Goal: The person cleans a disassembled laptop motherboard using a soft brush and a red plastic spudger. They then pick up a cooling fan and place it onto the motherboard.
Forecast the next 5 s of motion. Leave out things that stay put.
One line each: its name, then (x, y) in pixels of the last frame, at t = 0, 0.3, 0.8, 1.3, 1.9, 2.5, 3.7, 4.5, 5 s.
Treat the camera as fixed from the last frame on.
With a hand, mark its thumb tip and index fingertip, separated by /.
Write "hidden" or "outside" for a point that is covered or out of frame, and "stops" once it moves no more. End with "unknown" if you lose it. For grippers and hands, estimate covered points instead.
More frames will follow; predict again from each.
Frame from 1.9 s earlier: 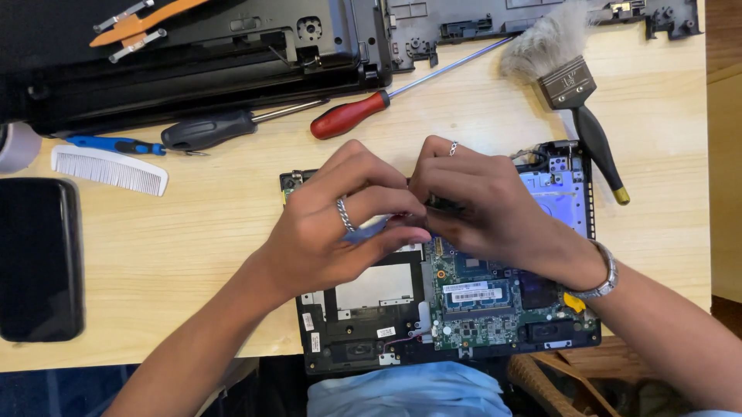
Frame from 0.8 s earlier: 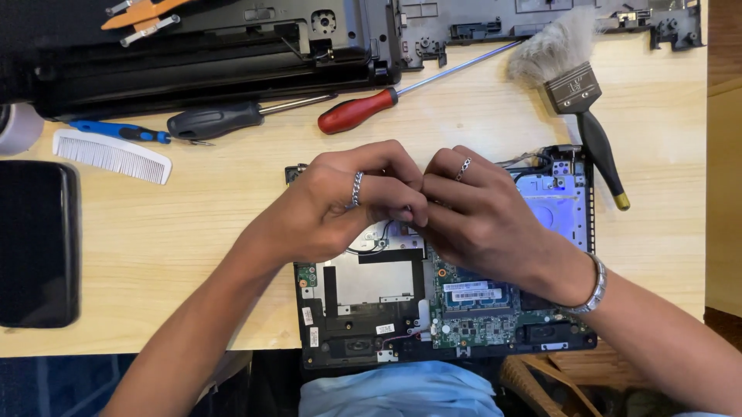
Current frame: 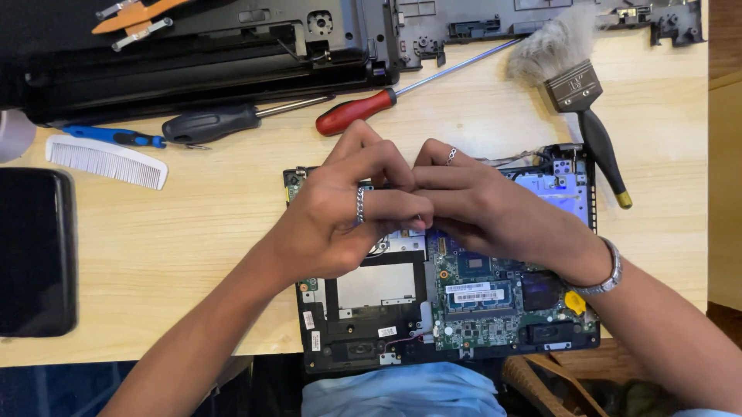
red spudger with metal tips: hidden hidden (400, 216) hidden hidden (341, 151) (388, 222) (383, 215) (384, 216)
left hand: (415, 206)/(434, 216) (419, 213)/(433, 225) (424, 231)/(428, 210) (422, 212)/(417, 214) (418, 234)/(426, 231) (336, 129)/(354, 142) (399, 220)/(391, 211) (398, 214)/(390, 212) (395, 220)/(389, 210)
right hand: (420, 207)/(419, 221) (448, 210)/(413, 219) (413, 218)/(412, 212) (414, 219)/(417, 214) (422, 216)/(442, 224) (443, 207)/(428, 205) (433, 211)/(423, 206) (438, 211)/(406, 208) (428, 214)/(409, 208)

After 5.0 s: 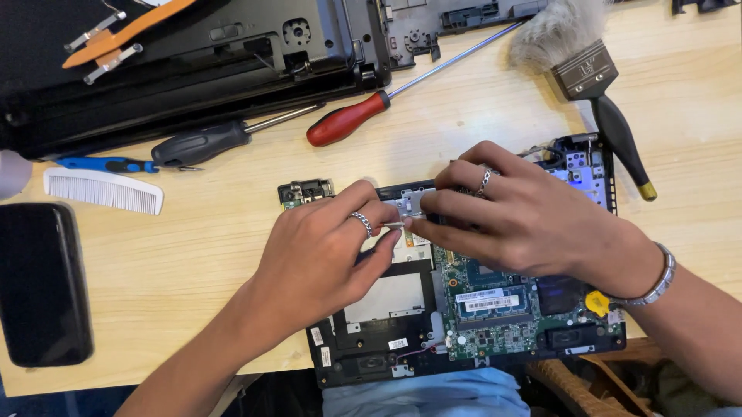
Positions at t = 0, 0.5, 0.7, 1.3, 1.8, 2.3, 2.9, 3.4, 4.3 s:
right hand: (431, 222)/(410, 218) (415, 233)/(419, 224) (419, 233)/(415, 224) (422, 222)/(411, 221) (420, 230)/(414, 224) (421, 230)/(416, 225) (424, 234)/(417, 225) (436, 218)/(417, 216) (426, 227)/(417, 219)

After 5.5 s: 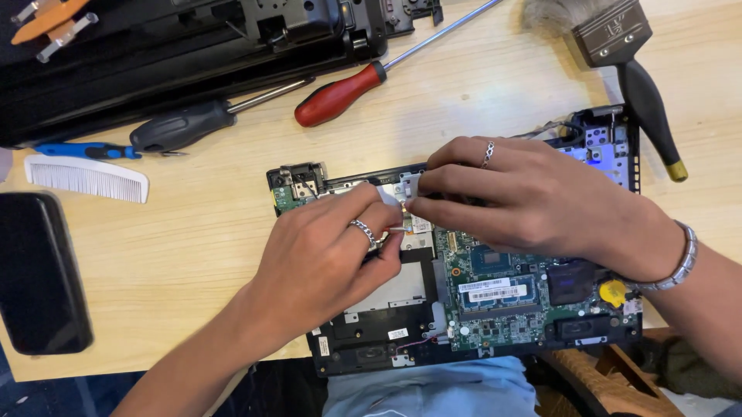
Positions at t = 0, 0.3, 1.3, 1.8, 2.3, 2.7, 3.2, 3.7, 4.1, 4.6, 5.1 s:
red spudger with metal tips: (393, 229) (392, 226) (394, 227) (393, 225) (350, 177) (213, 246) (210, 242) (205, 255) stops
soft brush with black handle: (612, 38) (612, 38) (612, 38) (612, 38) (612, 38) (612, 38) (620, 38) (691, 79) (691, 81) (695, 86) (700, 83)
cooling fan with copper heat pipe: (56, 17) (56, 17) (56, 17) (56, 17) (56, 17) (56, 17) (56, 17) (56, 17) outside outside outside
left hand: (395, 226)/(387, 223) (397, 226)/(388, 220) (396, 224)/(387, 220) (396, 231)/(389, 220) (339, 184)/(366, 142) (226, 245)/(227, 238) (209, 249)/(218, 243) (165, 211)/(158, 194) outside outside (402, 58)/outside
right hand: (434, 212)/(417, 201) (433, 216)/(426, 213) (430, 225)/(418, 226) (437, 236)/(414, 220) (441, 218)/(430, 207) (443, 217)/(437, 216) (597, 105)/(657, 24) (690, 117)/(735, 84) (688, 131)/outside (699, 129)/outside (740, 119)/outside

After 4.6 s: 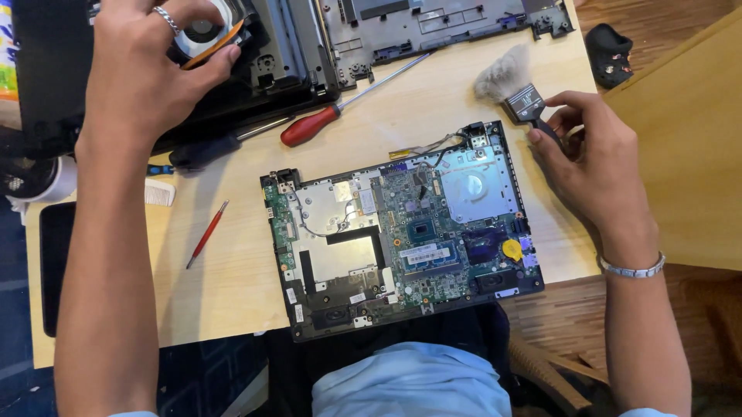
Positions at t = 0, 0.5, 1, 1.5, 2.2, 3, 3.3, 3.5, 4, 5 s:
cooling fan with copper heat pipe: (205, 32) (310, 49) (477, 181) stops
left hand: (229, 43)/(211, 22) (326, 81)/(312, 49) (488, 224)/(496, 187) (488, 215)/(474, 179) (467, 219)/(474, 181) (468, 215)/(475, 185) (466, 213)/(473, 178) (466, 206)/(471, 180) (473, 211)/(478, 188) (442, 209)/(454, 188)
right hand: (534, 130)/(552, 104) (547, 120)/(558, 95) (525, 170)/(506, 170) (513, 182)/(526, 137) (508, 175)/(515, 133) (508, 174)/(511, 130) (508, 172)/(513, 130) (508, 172)/(513, 130) (509, 175)/(513, 131) (503, 177)/(502, 139)

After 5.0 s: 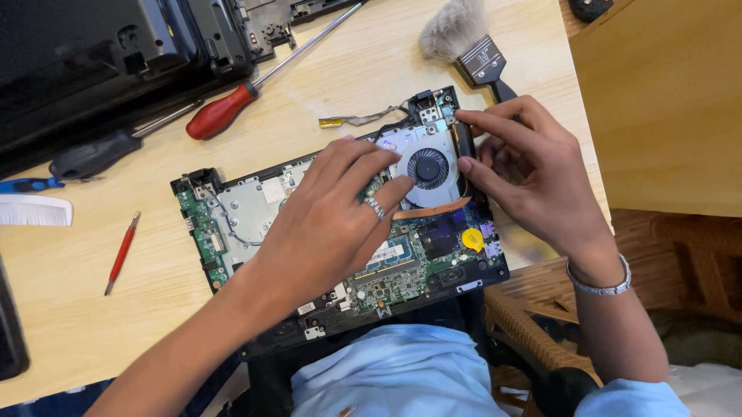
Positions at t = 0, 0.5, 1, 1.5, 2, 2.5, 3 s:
left hand: (393, 205)/(402, 181) (417, 211)/(434, 168) (428, 222)/(434, 169) (412, 196)/(427, 168) (398, 202)/(419, 185) (354, 241)/(370, 229) (354, 244)/(365, 230)
right hand: (461, 160)/(457, 113) (464, 169)/(465, 121) (464, 174)/(464, 128) (464, 172)/(465, 127) (461, 169)/(454, 116) stops

